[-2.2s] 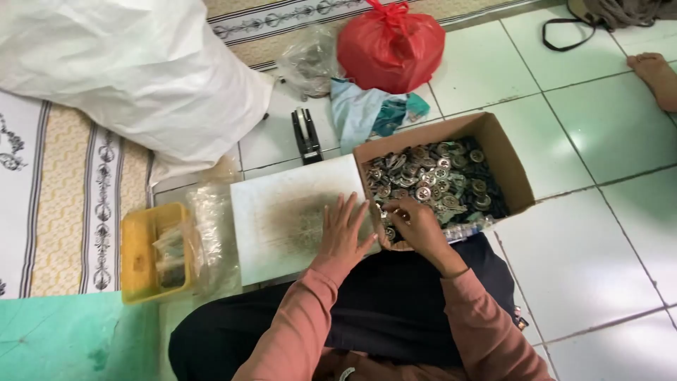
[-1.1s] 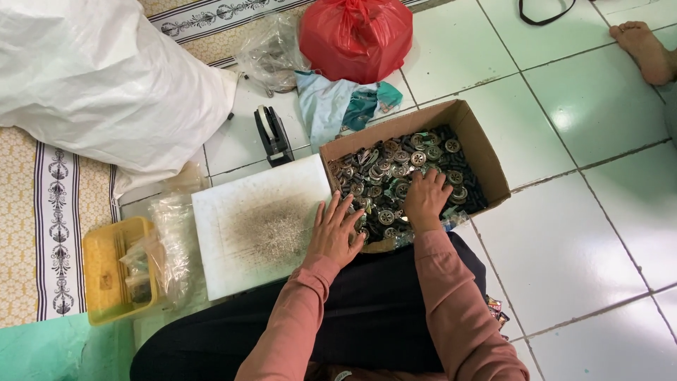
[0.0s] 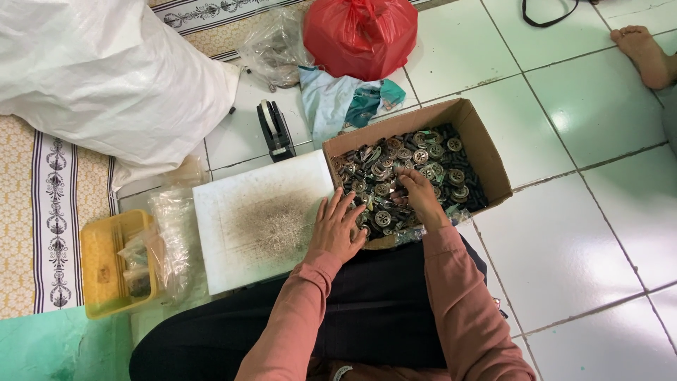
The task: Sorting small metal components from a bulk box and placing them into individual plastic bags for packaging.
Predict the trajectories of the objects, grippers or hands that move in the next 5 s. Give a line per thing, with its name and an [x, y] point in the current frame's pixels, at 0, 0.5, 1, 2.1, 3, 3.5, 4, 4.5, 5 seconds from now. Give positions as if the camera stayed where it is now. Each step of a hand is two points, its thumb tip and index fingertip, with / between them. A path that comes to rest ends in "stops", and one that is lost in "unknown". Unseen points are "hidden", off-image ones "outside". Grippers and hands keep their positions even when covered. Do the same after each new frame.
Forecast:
bunch of small dark metal pieces: [401, 190] [400, 192] [399, 193] [397, 192] [263, 226] stops
left hand: [365, 228]/[364, 206] [365, 228]/[364, 206] [365, 228]/[364, 206] [365, 227]/[365, 203] [271, 235]/[249, 210] [268, 231]/[260, 214] [261, 230]/[258, 225] [255, 229]/[256, 224] [285, 243]/[253, 207]
right hand: [404, 177]/[397, 172] [376, 219]/[371, 208] [399, 182]/[392, 178] [396, 176]/[389, 170] [265, 234]/[254, 218] [276, 226]/[266, 207] [275, 227]/[267, 215] [267, 222]/[270, 210] [277, 213]/[279, 208]

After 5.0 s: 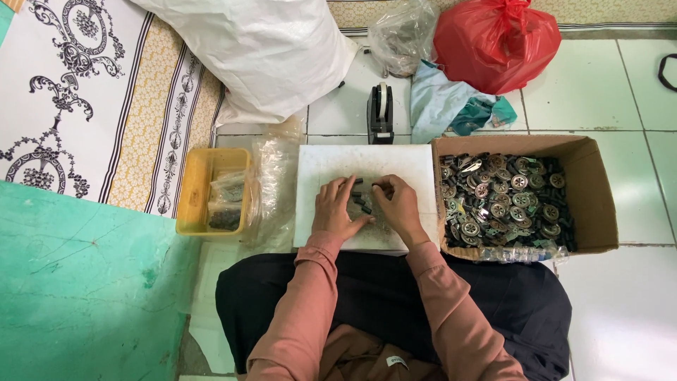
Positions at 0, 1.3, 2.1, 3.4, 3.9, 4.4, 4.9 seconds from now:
left hand: [373, 218]/[356, 175] [361, 202]/[357, 178] [358, 198]/[356, 182] [362, 194]/[358, 196] [357, 200]/[354, 201] [353, 193]/[355, 183] [363, 197]/[361, 179]

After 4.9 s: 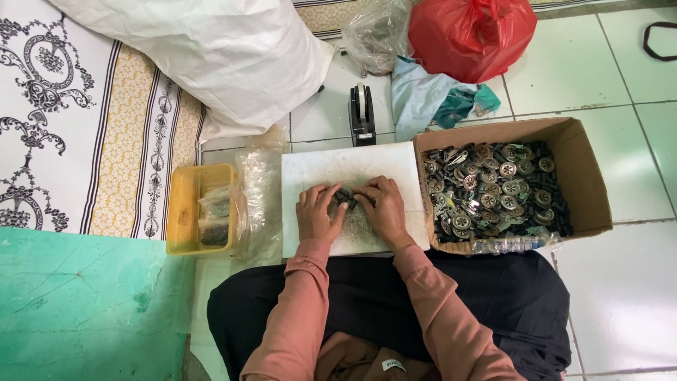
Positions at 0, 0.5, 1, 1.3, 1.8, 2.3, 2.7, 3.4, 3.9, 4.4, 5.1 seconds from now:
handful of small dark metal pieces: hidden hidden hidden hidden hidden hidden [464, 176] [490, 179] [510, 182] [489, 185] [461, 188]
left hand: [346, 202]/[341, 185] [346, 200]/[343, 181] [457, 201]/[460, 180] [448, 199]/[457, 183] [446, 199]/[452, 191] [465, 171]/[471, 169] [450, 171]/[453, 163] [447, 187]/[457, 178] [458, 188]/[463, 185] [452, 186]/[461, 182] [456, 186]/[453, 187]
right hand: [354, 195]/[355, 190] [361, 194]/[360, 185] [486, 196]/[486, 185] [472, 199]/[477, 183] [472, 186]/[465, 184] [468, 198]/[466, 185] [474, 176]/[466, 182] [479, 176]/[477, 178] [520, 170]/[510, 169] [466, 197]/[466, 192] [463, 192]/[461, 188]

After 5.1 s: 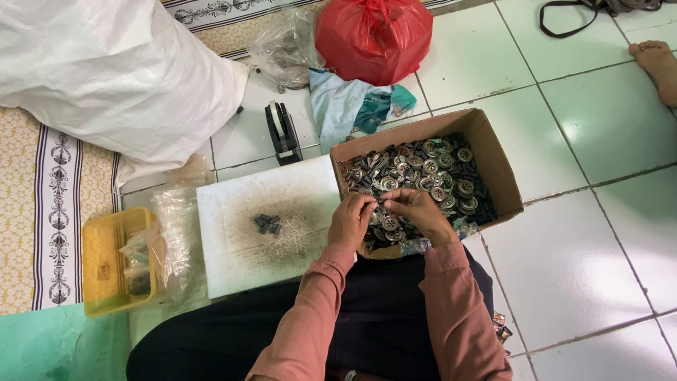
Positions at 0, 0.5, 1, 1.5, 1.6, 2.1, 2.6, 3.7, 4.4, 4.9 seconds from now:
handful of small dark metal pieces: [381, 201] [420, 194] [400, 197] [379, 199] [379, 199] [426, 190] hidden [378, 199] [398, 195] [409, 198]
right hand: [385, 204]/[384, 199] [420, 175]/[412, 184] [393, 204]/[397, 204] [383, 198]/[386, 198] [383, 198]/[385, 198] [431, 174]/[426, 172] [402, 206]/[403, 203] [383, 200]/[382, 196] [398, 199]/[395, 192] [413, 187]/[404, 181]

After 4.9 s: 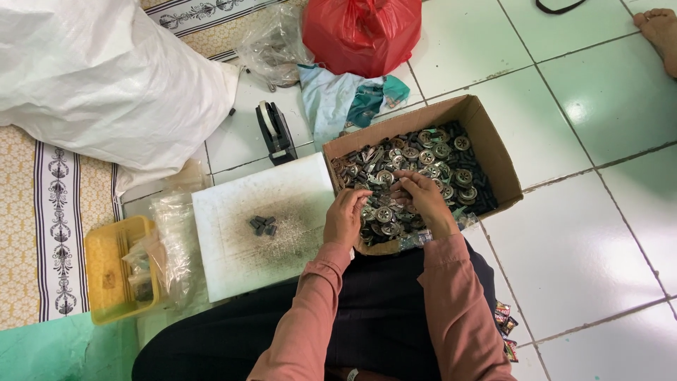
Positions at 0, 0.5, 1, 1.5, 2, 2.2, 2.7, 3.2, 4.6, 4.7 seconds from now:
handful of small dark metal pieces: [403, 192] [406, 185] [401, 189] [395, 194] [348, 216] [277, 241] [229, 248] hidden hidden hidden
left hand: [362, 197]/[370, 193] [361, 197]/[368, 194] [361, 197]/[368, 193] [367, 202]/[371, 197] [237, 258]/[243, 246] [233, 248]/[232, 240] [235, 248]/[229, 233] [247, 252]/[239, 230] [291, 250]/[288, 237] [331, 244]/[333, 227]
right hand: [406, 180]/[397, 174] [414, 172]/[402, 165] [409, 180]/[402, 162] [398, 195]/[391, 186] [344, 217]/[336, 207] [272, 250]/[264, 240] [233, 254]/[218, 248] [255, 239]/[245, 228] [420, 196]/[418, 182] [415, 195]/[412, 182]

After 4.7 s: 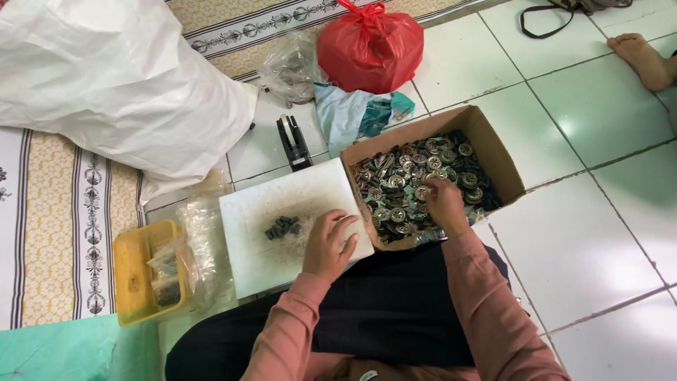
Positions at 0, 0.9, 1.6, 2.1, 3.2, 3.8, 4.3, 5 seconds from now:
left hand: [357, 232]/[358, 216] [387, 217]/[387, 215] [385, 213]/[385, 213] [384, 214]/[385, 213] [386, 215]/[385, 214] [387, 213]/[386, 214] [390, 212]/[389, 212] [395, 205]/[397, 196]
right hand: [427, 193]/[424, 181] [413, 201]/[415, 195] [411, 194]/[410, 193] [404, 182]/[397, 175] [388, 196]/[388, 194] [403, 174]/[405, 170] [407, 172]/[405, 166] [399, 190]/[409, 185]

